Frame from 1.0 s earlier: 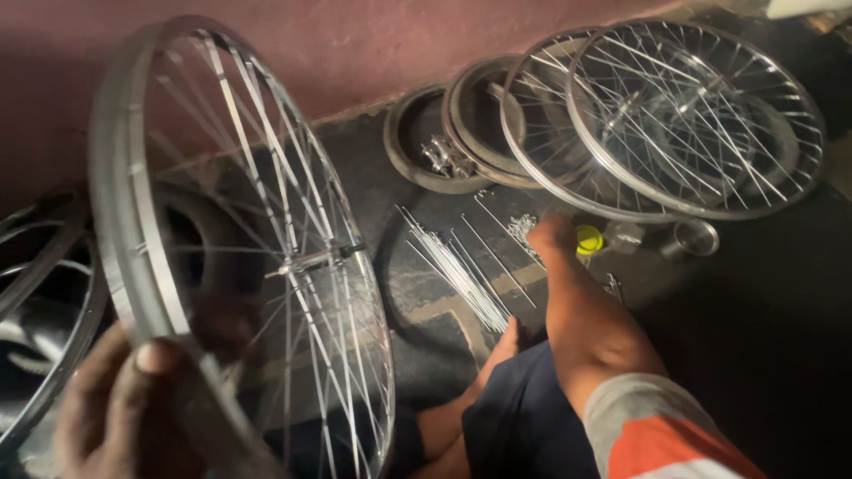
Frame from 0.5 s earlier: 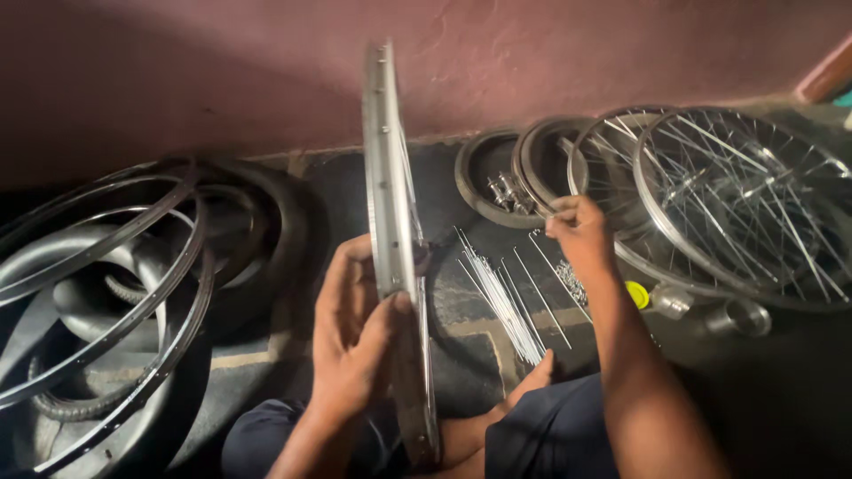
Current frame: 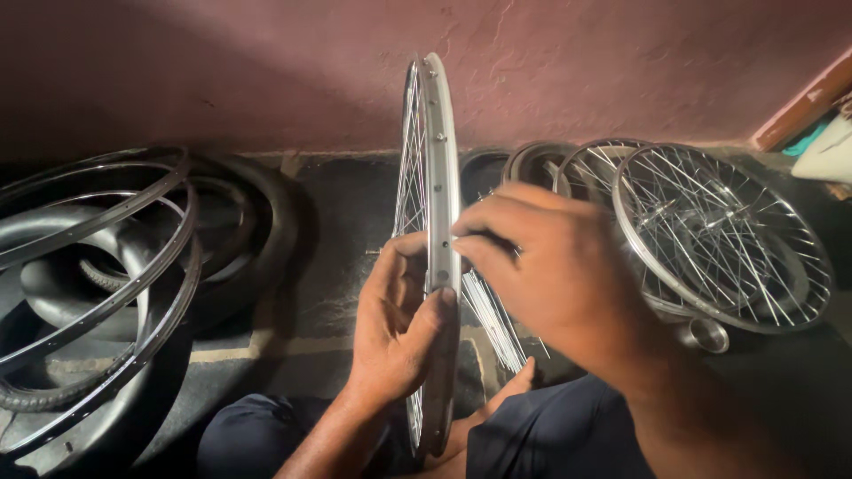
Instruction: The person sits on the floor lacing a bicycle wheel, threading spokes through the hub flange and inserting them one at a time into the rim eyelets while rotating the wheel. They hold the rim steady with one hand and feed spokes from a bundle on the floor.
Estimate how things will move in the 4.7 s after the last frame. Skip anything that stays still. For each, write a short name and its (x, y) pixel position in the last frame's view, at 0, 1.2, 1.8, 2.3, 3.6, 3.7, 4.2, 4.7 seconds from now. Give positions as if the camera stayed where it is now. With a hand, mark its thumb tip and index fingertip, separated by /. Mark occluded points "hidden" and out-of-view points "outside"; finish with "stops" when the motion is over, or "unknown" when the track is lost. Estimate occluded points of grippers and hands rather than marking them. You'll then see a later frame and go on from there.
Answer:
silver spoked bicycle wheel: (431, 253) (430, 259) (428, 262) (431, 265) (430, 268) (429, 266) (419, 268) (414, 266)
left hand: (450, 293)/(443, 240) (433, 264)/(442, 250) (419, 275)/(435, 246) (417, 280)/(439, 252) (418, 287)/(442, 259) (420, 288)/(442, 259) (409, 282)/(428, 267) (401, 290)/(414, 269)
right hand: (459, 245)/(464, 228) (440, 270)/(435, 233) (432, 285)/(433, 247) (439, 292)/(444, 268) (436, 295)/(448, 281) (438, 296)/(446, 287) (431, 293)/(435, 280) (427, 307)/(412, 271)

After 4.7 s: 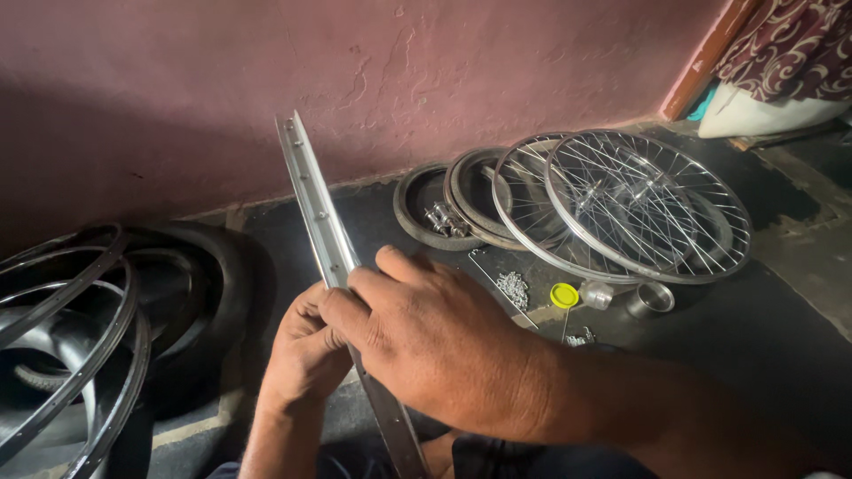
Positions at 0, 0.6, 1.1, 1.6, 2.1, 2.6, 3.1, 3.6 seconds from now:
silver spoked bicycle wheel: (349, 299) (360, 298) (336, 288) (288, 303) (297, 298) (354, 264) (411, 209) (580, 139)
left hand: (345, 324)/(357, 301) (359, 320)/(378, 294) (328, 306)/(324, 273) (262, 352)/(229, 290) (273, 345)/(234, 285) (342, 239)/(339, 223) (324, 413)/(317, 405) (337, 433)/(333, 424)
right hand: (361, 338)/(339, 306) (368, 330)/(365, 314) (365, 297)/(364, 265) (361, 359)/(362, 338) (356, 352)/(356, 346) (378, 339)/(388, 303) (500, 239)/(509, 241) (637, 155)/(660, 145)

